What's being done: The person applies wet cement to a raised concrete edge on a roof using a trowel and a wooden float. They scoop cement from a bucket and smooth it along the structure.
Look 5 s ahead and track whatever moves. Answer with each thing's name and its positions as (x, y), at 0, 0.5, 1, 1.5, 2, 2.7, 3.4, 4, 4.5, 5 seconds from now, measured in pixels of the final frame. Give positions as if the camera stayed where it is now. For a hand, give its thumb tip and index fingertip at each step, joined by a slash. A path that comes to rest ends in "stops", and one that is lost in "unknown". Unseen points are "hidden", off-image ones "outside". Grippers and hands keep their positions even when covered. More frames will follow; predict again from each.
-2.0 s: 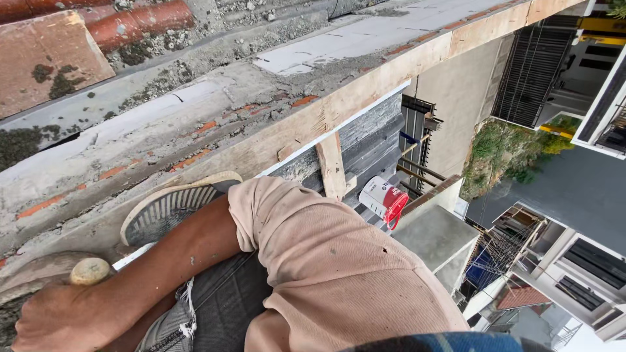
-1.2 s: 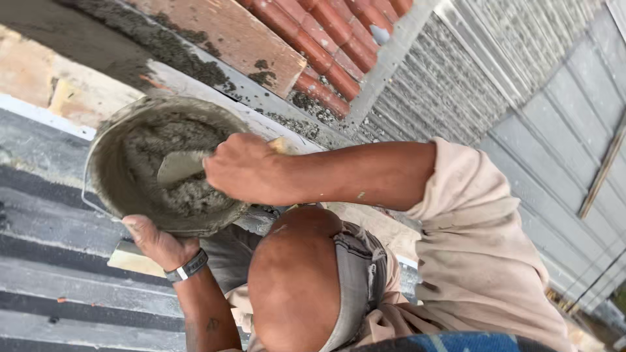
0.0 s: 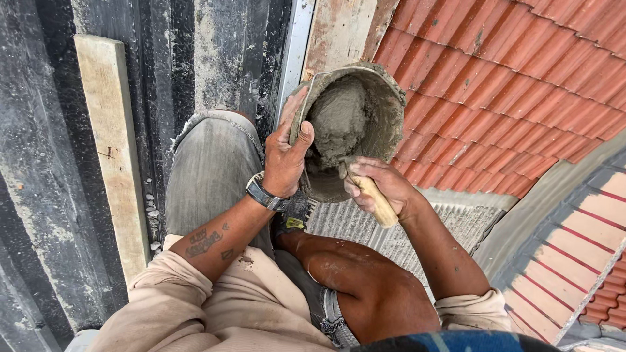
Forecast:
cement bucket with wire handle: (347, 132) (337, 135) (341, 137) (323, 128) (314, 114) (287, 105) (238, 80) (274, 91) (274, 93) (234, 74)
steel trowel with wooden handle: (347, 168) (385, 168) (357, 182) (367, 172) (350, 155) (313, 149) (462, 153) (356, 125) (287, 137) (454, 174)
left hand: (311, 127)/(305, 94) (304, 130)/(289, 93) (308, 139)/(296, 98) (274, 141)/(268, 95) (270, 136)/(264, 71) (231, 90)/(227, 78) (198, 78)/(194, 42) (202, 77)/(203, 59) (211, 77)/(203, 57) (180, 75)/(190, 50)
right hand: (354, 176)/(351, 181) (401, 182)/(408, 180) (355, 205)/(362, 184) (364, 197)/(366, 180) (362, 182)/(370, 173) (315, 166)/(318, 150) (435, 145)/(453, 145) (354, 162)/(363, 147) (289, 160)/(289, 151) (425, 183)/(428, 172)

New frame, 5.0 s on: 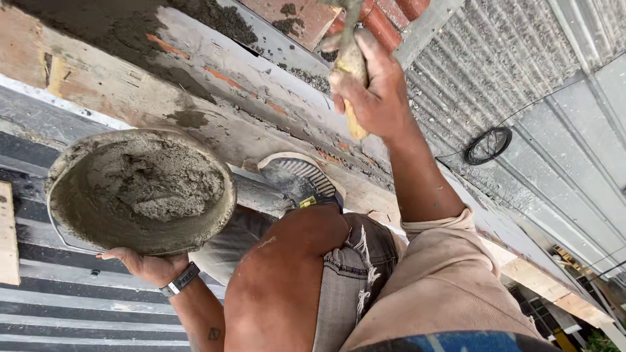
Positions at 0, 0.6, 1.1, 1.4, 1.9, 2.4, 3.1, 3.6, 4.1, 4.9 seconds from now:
cement bucket with wire handle: (142, 192) (142, 186) (180, 172) (153, 188) (138, 190) (148, 181) (172, 171) (137, 191) (122, 205) (127, 191)
steel trowel with wooden handle: (352, 20) (244, 134) (241, 182) (279, 160) (304, 131) (272, 133) (252, 173) (412, 76) (350, 132) (307, 149)
left hand: (106, 257)/(110, 217) (103, 255)/(108, 233) (144, 232)/(137, 215) (114, 257)/(115, 232) (104, 259)/(103, 232) (116, 254)/(108, 235) (128, 242)/(128, 217) (103, 264)/(97, 237) (86, 280)/(85, 250) (89, 264)/(91, 228)
right hand: (329, 84)/(323, 62) (274, 172)/(266, 149) (251, 205)/(248, 178) (297, 182)/(286, 172) (318, 152)/(317, 138) (283, 164)/(286, 147) (269, 197)/(273, 184) (389, 107)/(389, 95) (341, 161)/(342, 145) (315, 160)/(321, 144)

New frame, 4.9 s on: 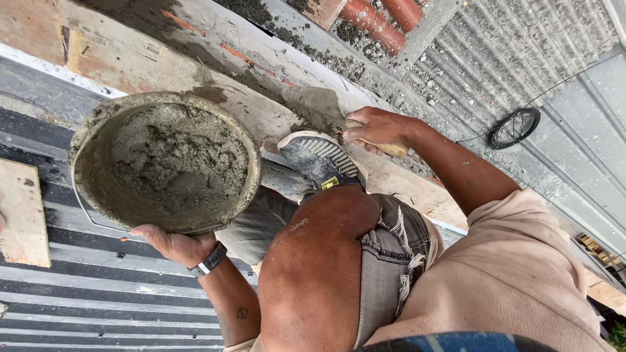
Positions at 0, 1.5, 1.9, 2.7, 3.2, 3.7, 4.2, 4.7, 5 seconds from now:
cement bucket with wire handle: (164, 164) (176, 153) (177, 154) (175, 171) (194, 168) (191, 136) (164, 180) (175, 157) (145, 187)
steel trowel with wooden handle: (338, 122) (398, 134) (324, 111) (342, 101) (228, 135) (233, 142) (285, 57) (363, 67) (317, 70)
left hand: (133, 231)/(134, 199) (141, 224)/(141, 196) (138, 221)/(138, 192) (137, 221)/(138, 193) (153, 215)/(150, 194) (134, 190)/(137, 173) (128, 238)/(131, 206) (125, 209)/(130, 180) (103, 248)/(105, 211)
right hand: (347, 134)/(353, 117) (406, 146)/(407, 136) (339, 125)/(346, 117) (340, 124)/(348, 108) (255, 148)/(251, 134) (240, 160)/(244, 136) (314, 93)/(306, 87) (363, 93)/(364, 80) (323, 108)/(321, 95)

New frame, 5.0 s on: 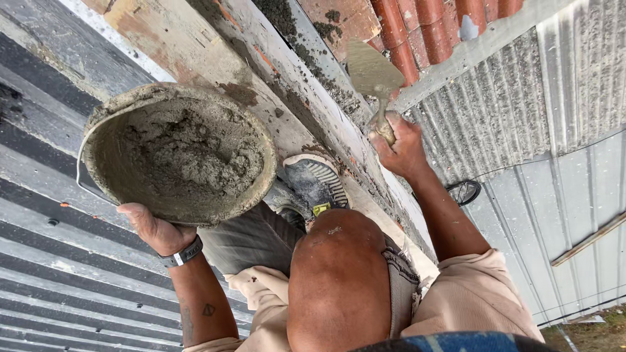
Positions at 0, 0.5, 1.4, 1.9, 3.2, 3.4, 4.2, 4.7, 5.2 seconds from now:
cement bucket with wire handle: (179, 154) (235, 141) (220, 146) (192, 138) (244, 122) (245, 128) (222, 121) (232, 117) (246, 116)
steel trowel with wooden handle: (381, 102) (286, 174) (376, 133) (480, 47) (304, 154) (304, 164) (381, 79) (327, 87) (313, 129)
left hand: (120, 206)/(126, 166) (183, 178)/(172, 152) (186, 200)/(170, 164) (139, 189)/(139, 162) (201, 166)/(188, 140) (185, 176)/(186, 157) (162, 171)/(172, 146) (192, 176)/(177, 157) (212, 162)/(191, 127)
right hand: (373, 136)/(376, 125) (299, 182)/(307, 166) (382, 164)/(372, 139) (455, 62)/(475, 48) (314, 171)/(321, 157) (321, 184)/(320, 167) (374, 93)/(383, 77) (346, 125)/(349, 96) (328, 161)/(333, 134)

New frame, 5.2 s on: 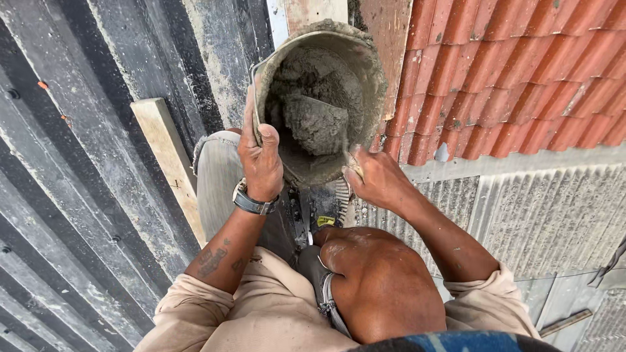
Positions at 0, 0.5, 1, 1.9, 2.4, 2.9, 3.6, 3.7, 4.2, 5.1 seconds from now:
cement bucket with wire handle: (318, 103) (251, 112) (255, 93) (340, 101) (271, 96) (248, 110) (256, 94) (264, 90) (312, 102) (227, 102)
steel trowel with wooden handle: (343, 145) (405, 147) (406, 122) (350, 158) (327, 155) (460, 136) (413, 143) (381, 131) (329, 152) (488, 117)
left hand: (271, 129)/(253, 90) (180, 138)/(189, 120) (185, 115)/(193, 94) (295, 128)/(280, 89) (199, 120)/(202, 114) (187, 143)/(187, 116) (179, 120)/(189, 94) (194, 130)/(192, 101) (259, 122)/(235, 84) (162, 126)/(155, 99)
right hand: (347, 177)/(357, 156) (413, 183)/(402, 159) (391, 137)/(404, 125) (351, 187)/(356, 173) (337, 184)/(335, 157) (453, 175)/(454, 144) (395, 175)/(401, 156) (388, 178)/(393, 150) (337, 184)/(343, 168) (468, 121)/(475, 109)

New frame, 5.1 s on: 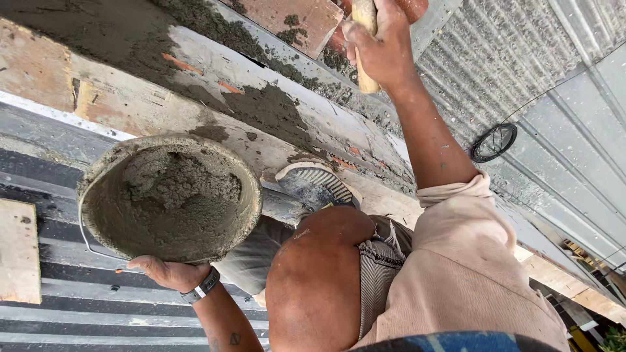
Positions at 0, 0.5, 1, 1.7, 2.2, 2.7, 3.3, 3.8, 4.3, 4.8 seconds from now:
cement bucket with wire handle: (170, 198) (175, 199) (178, 194) (166, 204) (166, 201) (163, 200) (171, 195) (190, 183) (174, 202) (180, 192)
steel trowel with wooden handle: (362, 10) (288, 96) (281, 113) (321, 41) (263, 99) (308, 124) (340, 44) (254, 131) (277, 146) (248, 181)
left hand: (139, 263)/(129, 242) (126, 263)/(134, 230) (131, 257)/(134, 223) (123, 263)/(126, 230) (121, 259)/(124, 228) (124, 259)/(127, 227) (123, 251)/(125, 222) (161, 241)/(150, 220) (171, 243)/(142, 218) (162, 243)/(139, 219)
right hand: (346, 33)/(344, 14) (293, 124)/(297, 105) (288, 135)/(290, 118) (311, 83)/(311, 62) (266, 117)/(270, 101) (317, 139)/(314, 125) (321, 84)/(322, 68) (292, 158)/(276, 126) (290, 175)/(298, 157) (257, 198)/(262, 174)

